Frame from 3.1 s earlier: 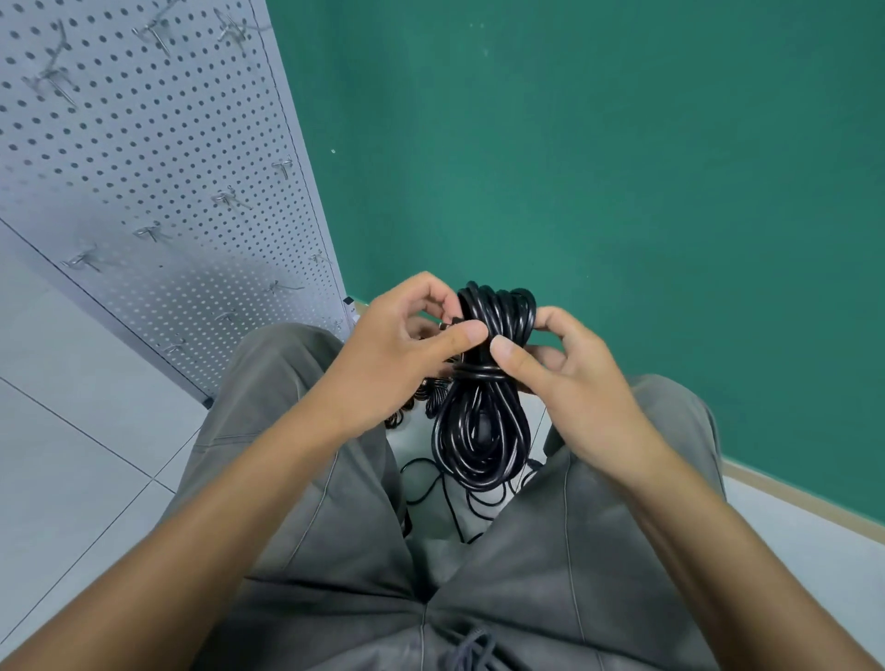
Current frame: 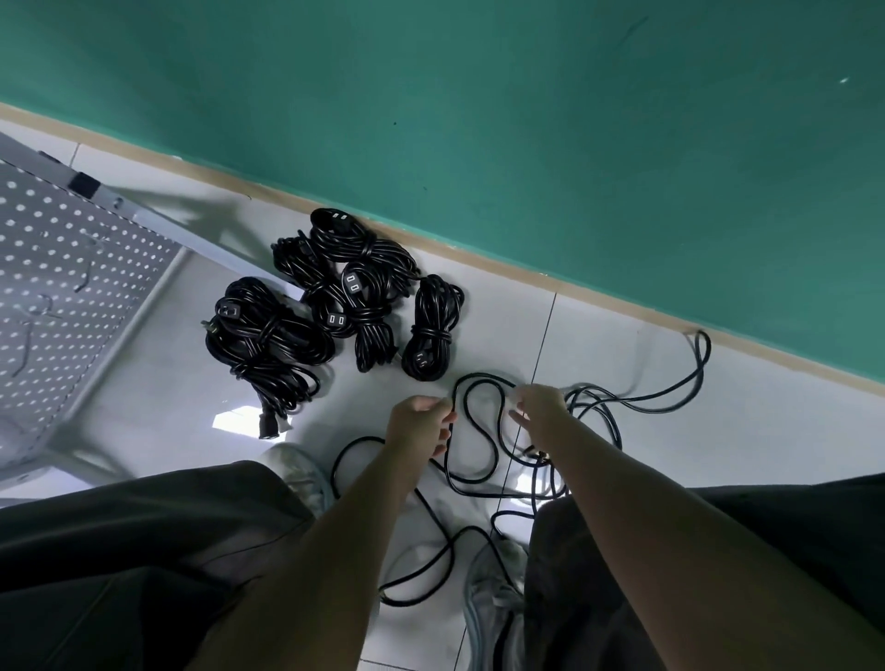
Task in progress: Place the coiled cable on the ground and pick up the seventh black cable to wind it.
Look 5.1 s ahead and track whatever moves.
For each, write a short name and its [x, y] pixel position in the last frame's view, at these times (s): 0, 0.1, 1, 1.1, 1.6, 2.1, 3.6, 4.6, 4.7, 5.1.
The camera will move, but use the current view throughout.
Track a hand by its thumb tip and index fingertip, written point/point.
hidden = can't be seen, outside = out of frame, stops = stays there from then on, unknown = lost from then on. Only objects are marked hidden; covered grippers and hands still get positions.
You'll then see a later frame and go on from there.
long black power cable: [484, 450] [488, 454] outside hidden hidden hidden hidden hidden hidden hidden
left hand: [443, 401]/[446, 404] [445, 397]/[448, 400] outside unknown

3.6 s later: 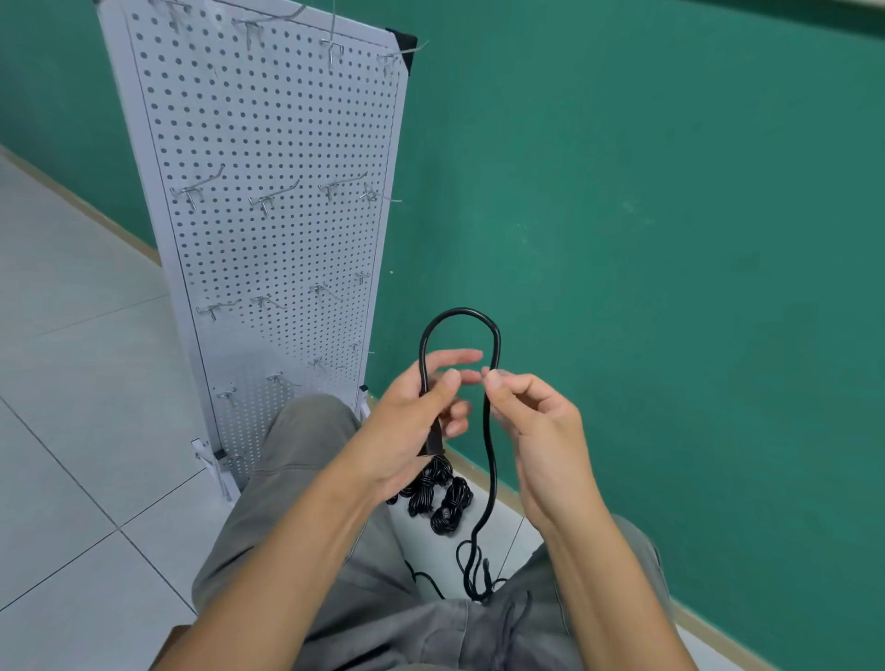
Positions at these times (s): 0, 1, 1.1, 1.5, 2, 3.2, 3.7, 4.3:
long black power cable: [487, 401] [471, 388] [475, 386] [481, 387] [354, 344] [444, 397] [431, 377] [463, 399]
left hand: [459, 374]/[476, 357] [495, 363]/[510, 388] [496, 369]/[516, 375] [487, 373]/[500, 408] [339, 305]/[363, 337] [465, 403]/[462, 419] [438, 376]/[445, 395] [458, 379]/[458, 424]
right hand: [488, 376]/[483, 388] [532, 318]/[490, 303] [537, 316]/[502, 296] [535, 327]/[506, 297] [417, 412]/[377, 441] [453, 378]/[502, 381] [520, 366]/[521, 351] [513, 360]/[503, 369]

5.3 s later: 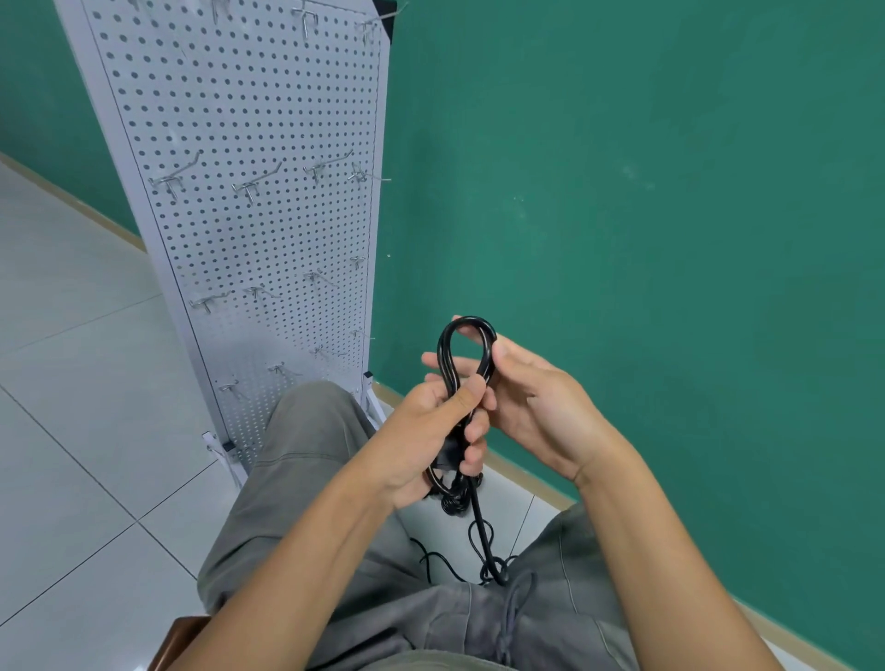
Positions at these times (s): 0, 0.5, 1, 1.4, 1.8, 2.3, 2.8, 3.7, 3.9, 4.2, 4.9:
long black power cable: [463, 394] [365, 347] [284, 334] [416, 359] [445, 375] [433, 368] [465, 383] [331, 345] [300, 348] [307, 347] [429, 370]
left hand: [485, 377]/[492, 406] [372, 313]/[386, 343] [278, 307]/[299, 341] [404, 336]/[443, 365] [478, 382]/[479, 398] [445, 346]/[457, 385] [474, 374]/[482, 413] [343, 320]/[352, 348] [305, 320]/[320, 350] [317, 325]/[331, 357] [402, 346]/[448, 399]
right hand: [488, 344]/[449, 335] [411, 382]/[367, 411] [403, 447]/[380, 446] [424, 394]/[436, 367] [448, 375]/[491, 353] [503, 394]/[498, 407] [506, 344]/[480, 354] [410, 428]/[388, 414] [406, 455]/[392, 429] [398, 460]/[369, 463] [439, 374]/[464, 358]

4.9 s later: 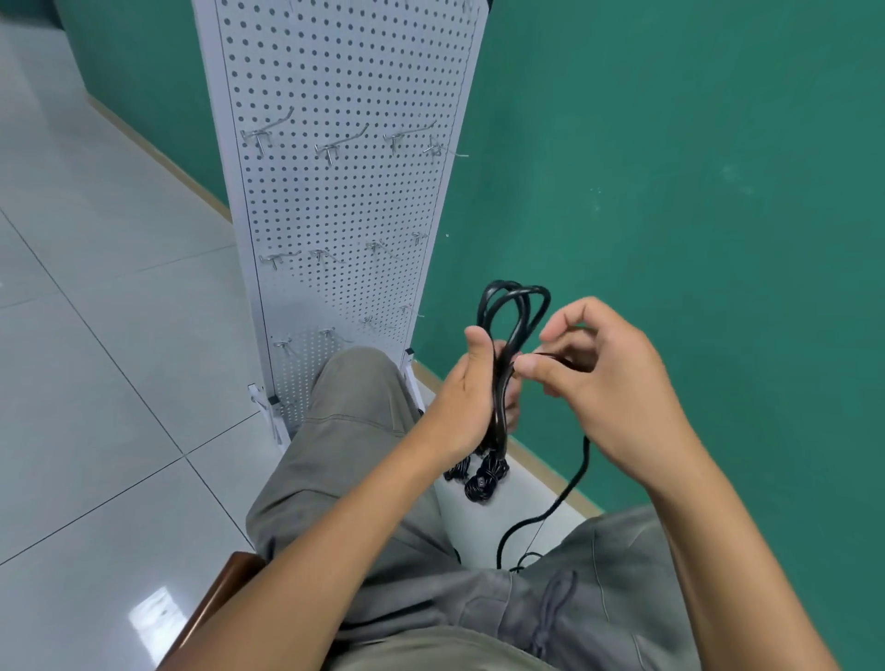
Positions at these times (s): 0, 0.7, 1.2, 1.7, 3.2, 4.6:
long black power cable: [505, 353] [500, 346] [531, 370] [527, 373] [453, 325] [538, 384]
left hand: [481, 325]/[516, 386] [526, 333]/[530, 359] [554, 365]/[574, 388] [557, 376]/[549, 415] [468, 311]/[470, 363] [569, 402]/[560, 423]
right hand: [516, 359]/[546, 346] [573, 384]/[571, 385] [577, 345]/[558, 360] [576, 327]/[557, 339] [487, 394]/[488, 381] [580, 345]/[563, 365]

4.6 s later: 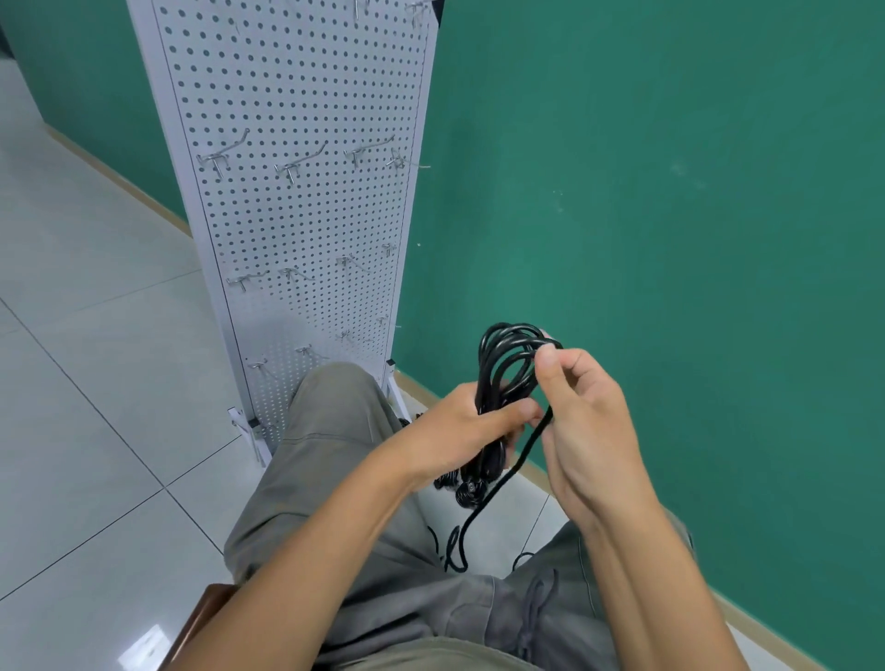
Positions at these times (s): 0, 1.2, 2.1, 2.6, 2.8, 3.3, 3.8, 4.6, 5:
long black power cable: [505, 387] [349, 335] [482, 366] [458, 357] [457, 364] [496, 401] [483, 397] [340, 339] [407, 352]
left hand: [536, 403]/[531, 424] [345, 306]/[368, 327] [468, 341]/[514, 393] [501, 360]/[478, 378] [502, 372]/[481, 386] [536, 416]/[534, 418] [523, 397]/[522, 413] [357, 317]/[367, 346] [428, 338]/[427, 367]
right hand: [541, 347]/[527, 367] [439, 423]/[425, 415] [489, 380]/[530, 353] [535, 390]/[538, 388] [530, 402]/[529, 405] [530, 353]/[525, 380] [514, 343]/[527, 340] [423, 454]/[411, 441] [450, 417]/[418, 406]

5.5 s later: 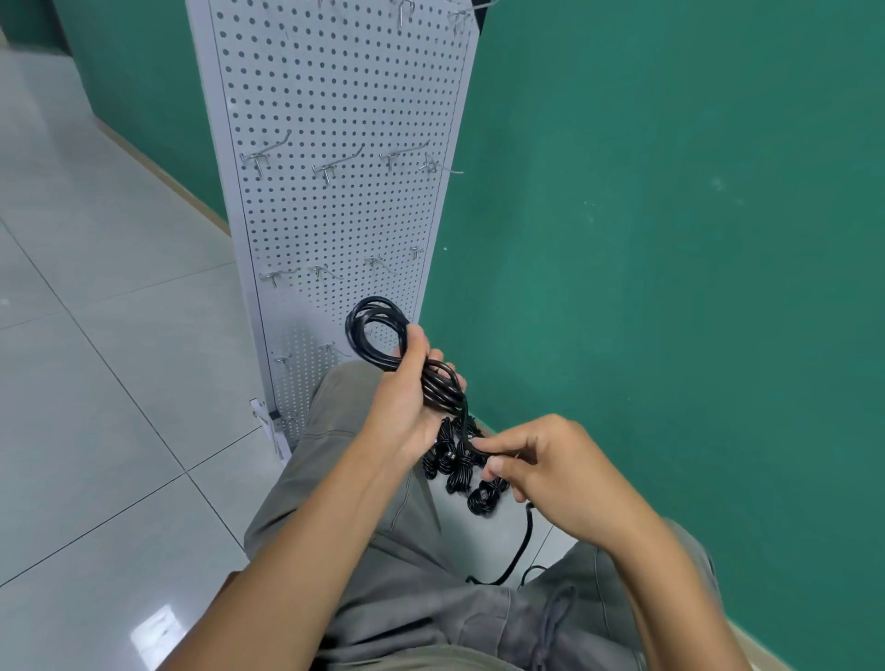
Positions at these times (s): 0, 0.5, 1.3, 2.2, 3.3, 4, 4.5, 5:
long black power cable: [407, 357] [484, 375] [482, 377] [457, 362] [474, 390] [445, 362] [370, 332] [487, 377]
left hand: [419, 325]/[432, 351] [498, 344]/[511, 385] [539, 399]/[524, 384] [502, 350]/[481, 374] [511, 388]/[528, 397] [481, 341]/[471, 375] [393, 310]/[404, 335] [494, 347]/[508, 411]
right hand: [491, 459]/[468, 445] [481, 425]/[539, 399] [531, 421]/[520, 419] [517, 441]/[514, 432] [521, 367]/[518, 364] [511, 374]/[468, 383] [451, 448]/[450, 454] [503, 382]/[521, 369]

